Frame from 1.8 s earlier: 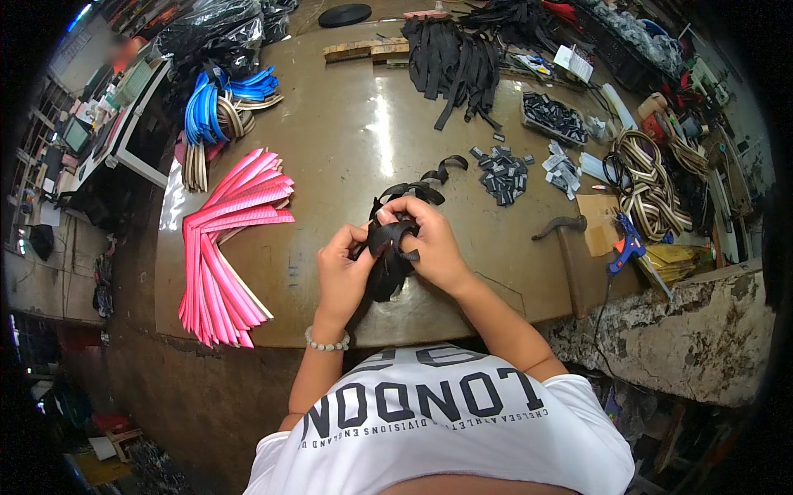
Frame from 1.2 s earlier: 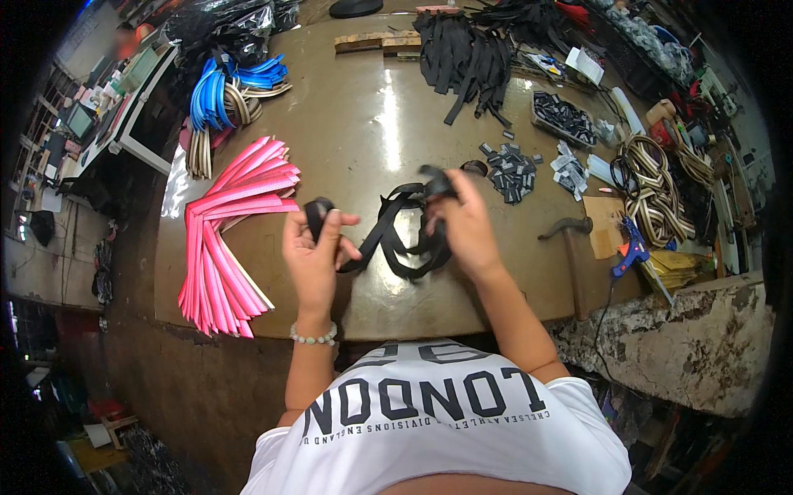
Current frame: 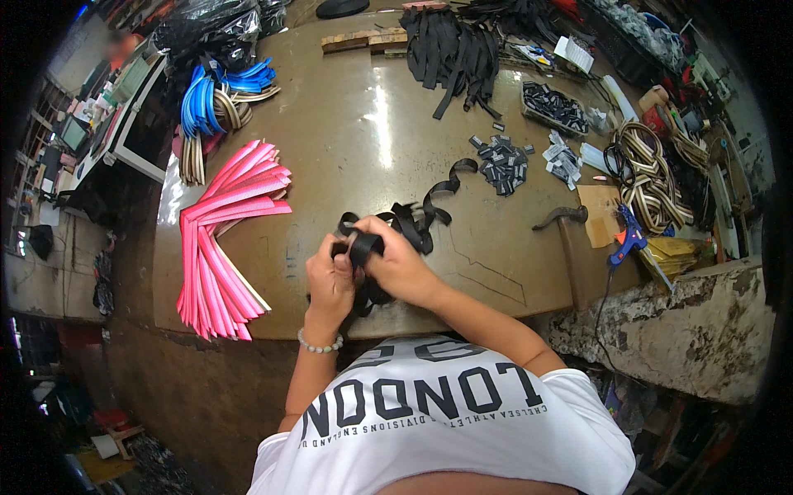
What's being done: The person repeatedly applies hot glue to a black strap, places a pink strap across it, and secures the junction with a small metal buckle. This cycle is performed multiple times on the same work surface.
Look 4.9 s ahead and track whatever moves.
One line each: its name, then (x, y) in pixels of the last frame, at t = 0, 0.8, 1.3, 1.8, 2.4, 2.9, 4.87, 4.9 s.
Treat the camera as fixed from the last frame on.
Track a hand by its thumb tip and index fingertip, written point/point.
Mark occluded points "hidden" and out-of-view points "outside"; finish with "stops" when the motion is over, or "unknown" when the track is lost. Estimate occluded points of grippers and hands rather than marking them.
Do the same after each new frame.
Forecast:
bunch of black straps: (368, 250) (379, 142) (442, 40) (442, 40) (443, 57) hidden hidden hidden
black strap with curled end: (432, 196) (432, 196) (432, 196) (428, 198) (404, 211) (380, 199) (408, 234) (407, 236)
left hand: (335, 254)/(346, 247) (407, 219)/(389, 235) (438, 230)/(424, 209) (443, 223)/(431, 236) (361, 233)/(360, 238) (291, 190)/(287, 192) (413, 320)/(407, 264) (413, 320)/(407, 265)
right hand: (349, 244)/(346, 232) outside/(259, 47) outside (437, 14)/(437, 2) (466, 213)/(468, 222) (480, 216)/(478, 222) (568, 231)/(569, 233) (587, 238)/(590, 243)

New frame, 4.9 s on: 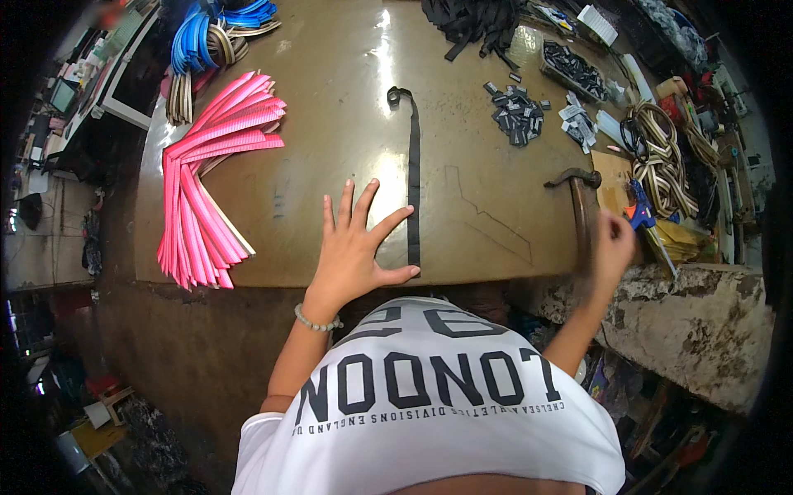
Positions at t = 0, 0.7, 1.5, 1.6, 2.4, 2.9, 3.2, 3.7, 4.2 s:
blue hot glue gun: (641, 210) (640, 204) (467, 178) (464, 174) (633, 191) (629, 198) stops
pink V-shaped strap: hidden hidden hidden hidden hidden (173, 155) (194, 123) (417, 185) (411, 176)
right hand: (598, 206)/(599, 212) (629, 202)/(653, 202) (470, 197)/(481, 162) (468, 192)/(478, 158) (631, 199)/(631, 215) (592, 240)/(581, 239) (537, 178)/(538, 142) (423, 187)/(425, 178) (420, 175)/(421, 171)

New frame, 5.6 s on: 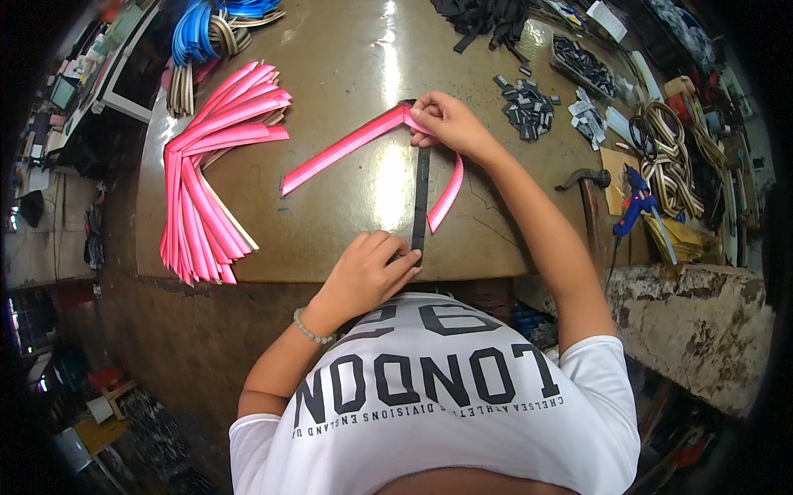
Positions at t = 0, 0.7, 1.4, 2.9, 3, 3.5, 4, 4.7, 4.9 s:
blue hot glue gun: (639, 199) (639, 199) (639, 199) (582, 156) (514, 168) (480, 157) (623, 167) (640, 201) (640, 201)
pink V-shaped strap: (404, 114) (404, 115) (425, 187) (424, 180) stops
left hand: (412, 275)/(415, 256) (421, 272)/(423, 214) (424, 279)/(426, 220) (408, 201)/(409, 186) stops
right hand: (410, 111)/(412, 114) (415, 116)/(412, 119) (432, 192)/(434, 179) (586, 176)/(593, 157) (516, 185)/(530, 152) (471, 178)/(492, 150) (612, 179)/(614, 183) (530, 137)/(538, 135) (528, 134)/(537, 131)

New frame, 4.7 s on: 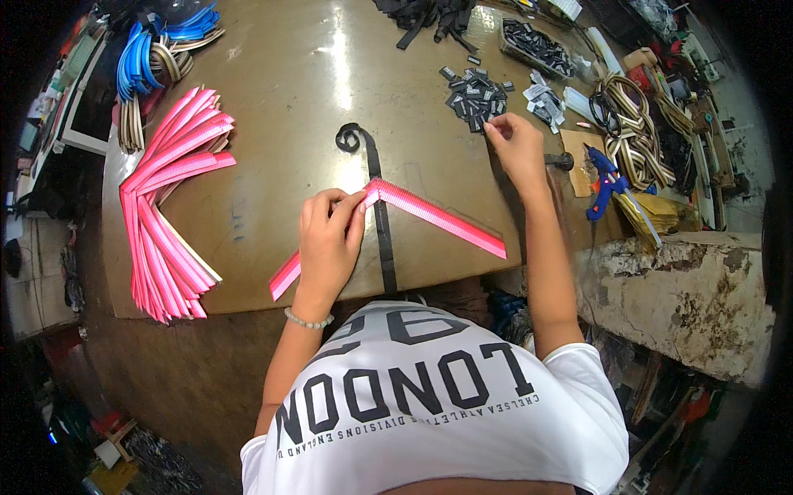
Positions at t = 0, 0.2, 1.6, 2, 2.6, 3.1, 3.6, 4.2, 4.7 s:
black strap with curled end: (379, 208) (379, 208) (379, 208) (379, 208) (384, 203) (380, 181) (380, 189) stops
small black buckle tag: (487, 127) (482, 125) (385, 205) (385, 199) (383, 194) (387, 198) hidden hidden hidden
left hand: (361, 210)/(361, 196) (362, 209)/(362, 195) (364, 220)/(366, 203) (374, 242)/(374, 220) (373, 208)/(363, 194) (380, 207)/(377, 188) (379, 208)/(376, 186) (379, 207)/(376, 185) (352, 231)/(351, 216)
right hand: (485, 127)/(493, 124) (482, 124)/(491, 120) (397, 210)/(397, 198) (391, 201)/(392, 191) (394, 195)/(382, 182) (392, 143)/(395, 132) (417, 218)/(396, 201) (417, 220)/(393, 202) (547, 198)/(555, 197)

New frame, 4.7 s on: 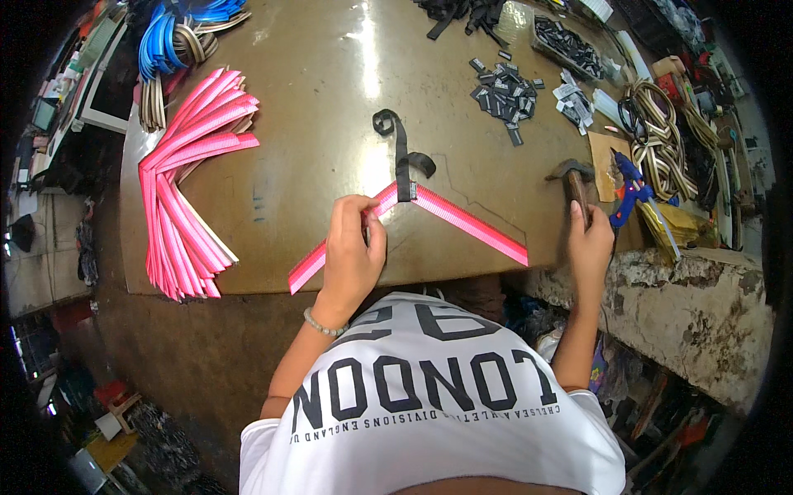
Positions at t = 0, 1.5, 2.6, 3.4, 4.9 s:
black strap with curled end: (404, 183) (424, 164) (395, 195) (409, 210) (413, 212)
pink V-shaped strap: (406, 191) (412, 174) (387, 186) (401, 184) (403, 180)
left hand: (374, 219)/(374, 204) (377, 190)/(403, 182) (377, 190)/(375, 169) (389, 193)/(397, 164) (389, 195)/(393, 179)
right hand: (571, 200)/(580, 200) (409, 183)/(419, 196) (406, 194)/(394, 179) (622, 197)/(633, 216) (625, 182)/(626, 199)

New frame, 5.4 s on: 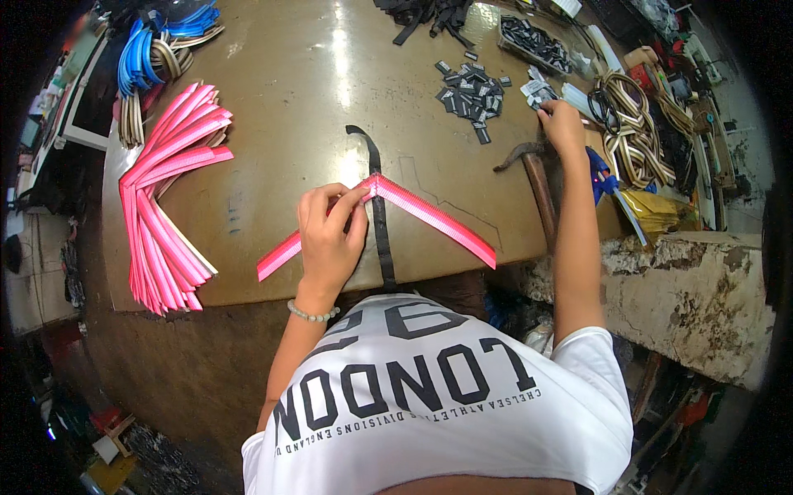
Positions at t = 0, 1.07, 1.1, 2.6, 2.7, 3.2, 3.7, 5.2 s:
small white printed label: (543, 109) (364, 209) (364, 210) (400, 211) (406, 195) (386, 229) (388, 230) (374, 186)
small white printed label: hidden (350, 200) (350, 200) (161, 208) (253, 206) (333, 235) (336, 243) (345, 183)
left hand: (357, 205)/(363, 190) (348, 190)/(343, 193) (338, 187)/(332, 189) (176, 194)/(184, 163) (274, 200)/(279, 175) (373, 224)/(368, 204) (375, 232)/(372, 220) (367, 194)/(357, 192)
right hand: (539, 112)/(543, 106) (391, 224)/(382, 228) (392, 229)/(383, 231) (412, 211)/(410, 213) (422, 206)/(421, 203) (396, 229)/(395, 212) (394, 235)/(389, 226) (391, 205)/(391, 192)

